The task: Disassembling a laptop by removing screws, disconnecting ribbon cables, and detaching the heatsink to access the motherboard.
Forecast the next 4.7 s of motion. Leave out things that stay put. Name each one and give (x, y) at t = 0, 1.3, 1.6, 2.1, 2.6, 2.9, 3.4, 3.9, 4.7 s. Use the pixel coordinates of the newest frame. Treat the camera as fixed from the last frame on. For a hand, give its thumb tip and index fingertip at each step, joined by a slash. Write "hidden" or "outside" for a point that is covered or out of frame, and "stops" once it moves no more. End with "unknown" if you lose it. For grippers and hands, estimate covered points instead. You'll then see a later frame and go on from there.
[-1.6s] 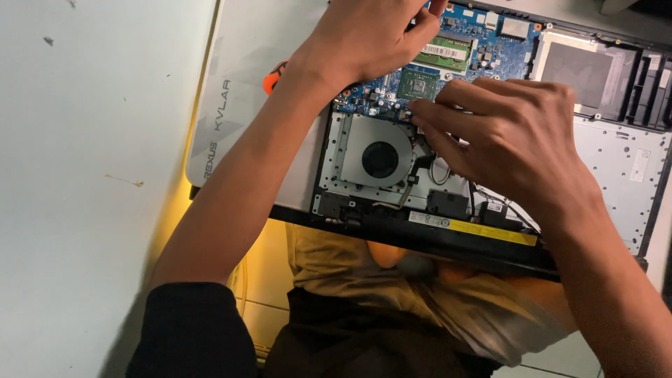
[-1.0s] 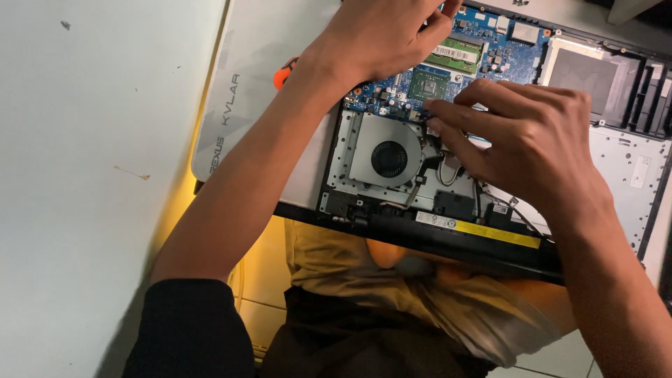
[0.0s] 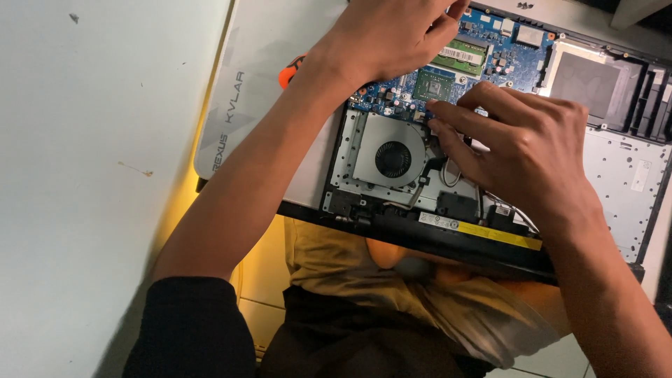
left hand: (453, 14)/(453, 11) (455, 16)/(447, 22) stops
right hand: (435, 115)/(426, 112) (426, 114)/(427, 118) (427, 112)/(429, 115) (426, 114)/(427, 112) (426, 113)/(426, 115) (426, 113)/(428, 116) (425, 112)/(427, 111) (428, 108)/(429, 117) (422, 106)/(425, 117)

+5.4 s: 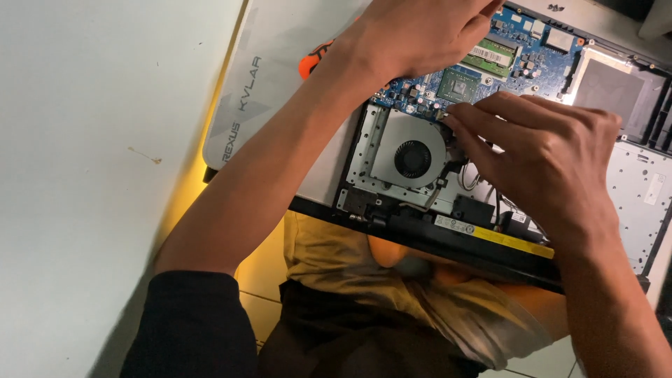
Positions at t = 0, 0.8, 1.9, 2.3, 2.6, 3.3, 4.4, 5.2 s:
black tweezers: hidden hidden (599, 92) (520, 132) (497, 136) (496, 138) (500, 137) (506, 140)
left hand: (489, 14)/(478, 19) (488, 15)/(479, 20) (442, 124)/(445, 124) (456, 120)/(445, 117) (451, 125)/(434, 118) (438, 110)/(451, 99) stops
right hand: (448, 108)/(453, 120) (473, 104)/(479, 97) (572, 86)/(572, 73) (497, 141)/(496, 119) (477, 146)/(470, 128) (477, 138)/(470, 126) (474, 143)/(467, 122) (477, 147)/(471, 127)

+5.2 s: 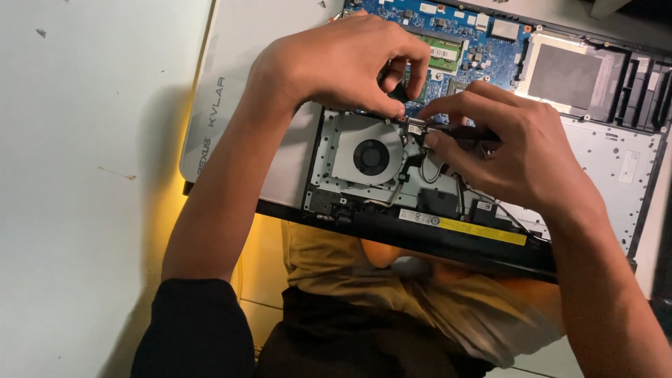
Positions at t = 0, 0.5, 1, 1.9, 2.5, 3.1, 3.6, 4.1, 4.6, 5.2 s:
black tweezers: (458, 131) (458, 130) (457, 132) (497, 115) (502, 98) (473, 115) (473, 115) (472, 116) (449, 142) (430, 150)
left hand: (395, 108)/(406, 97) (397, 112)/(405, 97) (396, 111)/(405, 97) (398, 107)/(405, 99) (413, 109)/(406, 107) (406, 112)/(408, 106) (417, 112)/(405, 106) (414, 115)/(405, 110) (410, 107)/(404, 110) (415, 111)/(406, 107)
right hand: (430, 141)/(425, 122) (431, 139)/(436, 132) (429, 136)/(436, 132) (457, 116)/(465, 110) (468, 99)/(487, 93) (448, 123)/(456, 112) (450, 123)/(456, 111) (450, 125)/(458, 112) (418, 145)/(429, 136) (414, 143)/(425, 138)

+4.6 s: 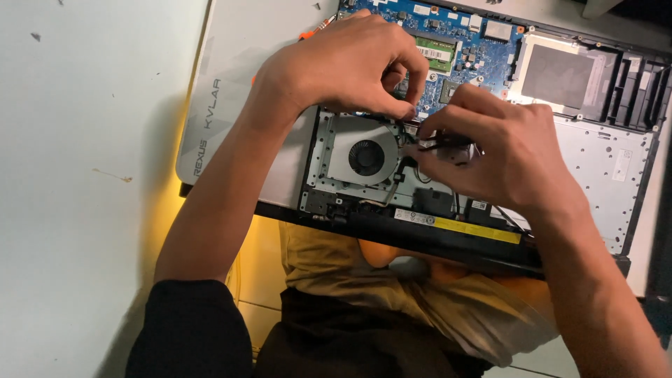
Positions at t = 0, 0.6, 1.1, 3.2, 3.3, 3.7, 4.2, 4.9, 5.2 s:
orange and black screwdriver: (306, 36) (306, 36) (306, 36) (306, 36) (306, 36) (290, 68) (514, 64) (500, 110) (497, 112)
black tweezers: (443, 142) (424, 149) (425, 153) (523, 66) (526, 66) (497, 84) (482, 96) stops
right hand: (413, 145)/(423, 135) (409, 143)/(420, 137) (411, 158)/(418, 147) (505, 61)/(502, 59) (501, 63)/(504, 57) (474, 94)/(480, 68) (508, 75)/(540, 41) (501, 96)/(507, 83) (495, 95)/(505, 83)

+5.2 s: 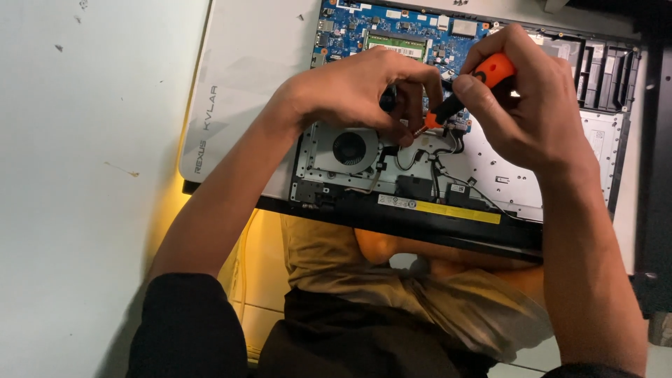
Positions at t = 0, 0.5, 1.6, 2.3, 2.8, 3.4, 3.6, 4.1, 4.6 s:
orange and black screwdriver: (460, 98) (437, 111) (408, 129) (423, 130) (408, 118) (425, 121) (422, 108) (429, 115) (420, 125)
left hand: (409, 143)/(435, 114) (407, 148)/(423, 126) (398, 145)/(414, 123) (406, 119)/(420, 105) (405, 124)/(409, 110) (403, 133)/(404, 134) (410, 134)/(407, 131) (408, 129)/(402, 127) (403, 129)/(384, 118)
right hand: (459, 83)/(469, 73) (428, 103)/(436, 93) (410, 142)/(401, 119) (403, 133)/(398, 118) (386, 128)/(403, 102) (414, 107)/(441, 94) (379, 138)/(438, 95) (406, 119)/(412, 100) (404, 143)/(378, 102)

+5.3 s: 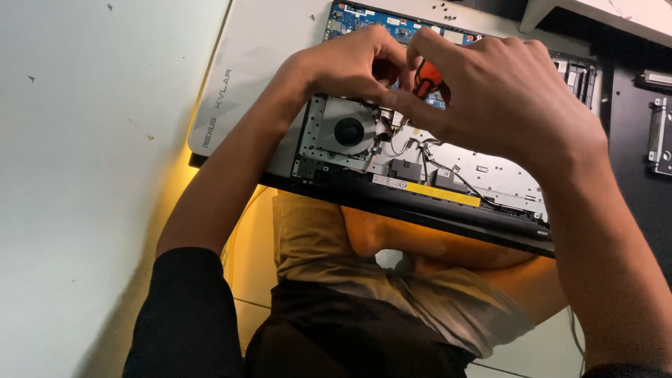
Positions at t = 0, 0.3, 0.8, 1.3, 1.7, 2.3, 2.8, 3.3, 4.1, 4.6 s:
orange and black screwdriver: (422, 88) (423, 92) (420, 94) (424, 93) (422, 93) (479, 37) (488, 34) (483, 56) (500, 45) (491, 59)
left hand: (404, 105)/(400, 99) (404, 61)/(406, 70) (404, 52)/(407, 56) (402, 87)/(396, 83) (398, 93)/(404, 90) (413, 79)/(408, 73) outside outside outside outside/(375, 1)
right hand: (383, 99)/(428, 70) (400, 85)/(430, 87) (416, 115)/(399, 79) (408, 76)/(439, 72) (411, 94)/(425, 81) (481, 23)/(487, 18) (501, 26)/(502, 21) (503, 54)/(499, 46) (520, 45)/(522, 45) (501, 72)/(499, 56)

